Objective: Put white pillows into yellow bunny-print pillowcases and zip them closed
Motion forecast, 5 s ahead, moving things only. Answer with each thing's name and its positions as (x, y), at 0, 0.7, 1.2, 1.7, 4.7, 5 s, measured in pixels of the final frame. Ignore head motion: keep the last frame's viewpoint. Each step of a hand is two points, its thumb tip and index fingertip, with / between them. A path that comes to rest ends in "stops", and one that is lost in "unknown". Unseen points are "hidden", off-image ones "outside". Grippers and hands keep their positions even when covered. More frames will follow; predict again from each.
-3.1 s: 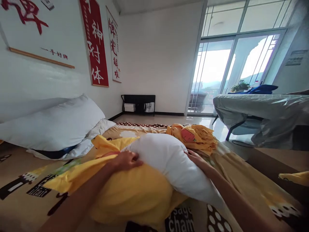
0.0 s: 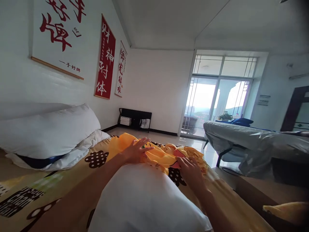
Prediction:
white pillow with navy side panel: (145, 203) (145, 203) (145, 203) (145, 203) (133, 190) (132, 194)
yellow bunny-print pillowcase: (147, 155) (141, 181) (137, 200) (151, 152) (138, 153) (138, 153)
left hand: (139, 154)/(149, 149) (95, 212)/(98, 214) outside (116, 126)/(120, 127) (128, 167)/(128, 172) (129, 174)/(135, 169)
right hand: (185, 164)/(176, 160) (188, 207)/(191, 209) unknown

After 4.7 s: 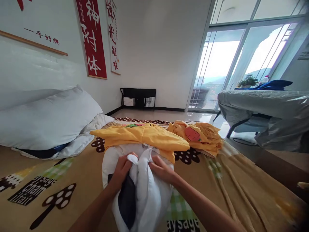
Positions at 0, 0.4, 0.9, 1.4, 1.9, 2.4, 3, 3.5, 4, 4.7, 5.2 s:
white pillow with navy side panel: (140, 187) (139, 190) (142, 188) (142, 177) (140, 181) (144, 182) (141, 184) (140, 179) (142, 175) (149, 171) (153, 172)
left hand: (132, 158)/(133, 163) (134, 165)/(141, 158) (139, 162)/(140, 160) (139, 156)/(140, 155) (141, 159)/(143, 157) (121, 146)/(121, 146) (119, 142)/(118, 138) (106, 147)/(106, 147) (111, 148)/(109, 150) (114, 152)/(113, 151) (128, 153)/(127, 154)
right hand: (148, 164)/(152, 169) (144, 169)/(150, 171) (148, 167)/(148, 170) (126, 217)/(114, 209) (132, 224)/(138, 198) (142, 195)/(145, 181) (137, 204)/(137, 185) (138, 202)/(137, 185) (148, 184)/(146, 176) (156, 162)/(154, 158) (154, 164)/(142, 147)

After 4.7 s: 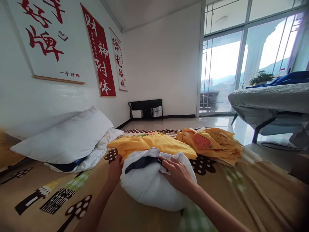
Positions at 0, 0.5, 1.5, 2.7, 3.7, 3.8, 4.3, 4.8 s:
white pillow with navy side panel: (155, 180) (159, 180) (160, 175) (162, 174) (159, 168) (158, 171) (150, 178) (144, 189)
yellow bunny-print pillowcase: (151, 143) (152, 143) (151, 142) (150, 143) (144, 142) (145, 142) (141, 143) (138, 148)
left hand: (123, 163)/(123, 162) (136, 163)/(136, 165) (127, 171)/(130, 159) (138, 164)/(140, 164) (144, 162)/(143, 169) (138, 159)/(136, 167) (131, 160)/(129, 166) (148, 153)/(149, 152)
right hand: (163, 172)/(161, 167) (160, 173)/(147, 157) (161, 160)/(154, 151) (152, 159)/(152, 159) (132, 151)/(133, 147) (131, 156)/(132, 157) (168, 175)/(169, 158) (151, 185)/(149, 170)

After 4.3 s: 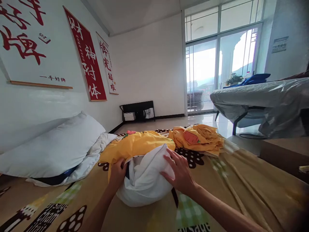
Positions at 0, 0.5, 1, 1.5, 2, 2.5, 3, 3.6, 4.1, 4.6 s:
white pillow with navy side panel: (146, 176) (141, 188) (147, 166) (156, 180) (152, 178) (135, 180) (125, 175) (131, 185) (126, 186) (136, 178)
yellow bunny-print pillowcase: (135, 144) (133, 149) (135, 137) (155, 141) (159, 134) (148, 134) (144, 133) (143, 139) (137, 139) (130, 142)
left hand: (127, 162)/(124, 168) (142, 153)/(144, 152) (138, 137)/(139, 137) (139, 144)/(142, 141) (138, 141)/(140, 142) (116, 147)/(117, 149) (114, 144)/(115, 142) (116, 153)/(114, 163) (105, 160)/(109, 157) (122, 172)/(123, 176)
right hand: (163, 171)/(162, 155) (148, 183)/(144, 169) (158, 148)/(151, 140) (156, 163)/(150, 157) (149, 150)/(147, 147) (155, 179)/(149, 165) (125, 192)/(124, 164) (119, 187)/(116, 167) (135, 195)/(127, 182) (128, 175)/(128, 157)

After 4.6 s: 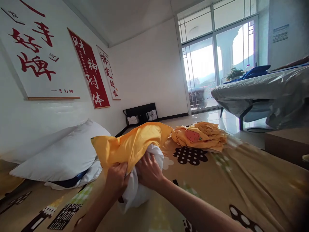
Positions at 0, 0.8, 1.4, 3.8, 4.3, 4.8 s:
white pillow with navy side panel: (141, 175) (148, 167) (166, 160) (175, 163) (173, 156) (171, 149)
yellow bunny-print pillowcase: (133, 143) (139, 138) (138, 145) (146, 136) (146, 131) (147, 126)
left hand: (128, 169)/(129, 173) (127, 160)/(129, 161) (152, 162)/(152, 169) (142, 159)/(147, 165) unknown
right hand: (134, 173)/(133, 156) (145, 187)/(137, 178) (140, 168)/(138, 166) (151, 165)/(143, 162) unknown

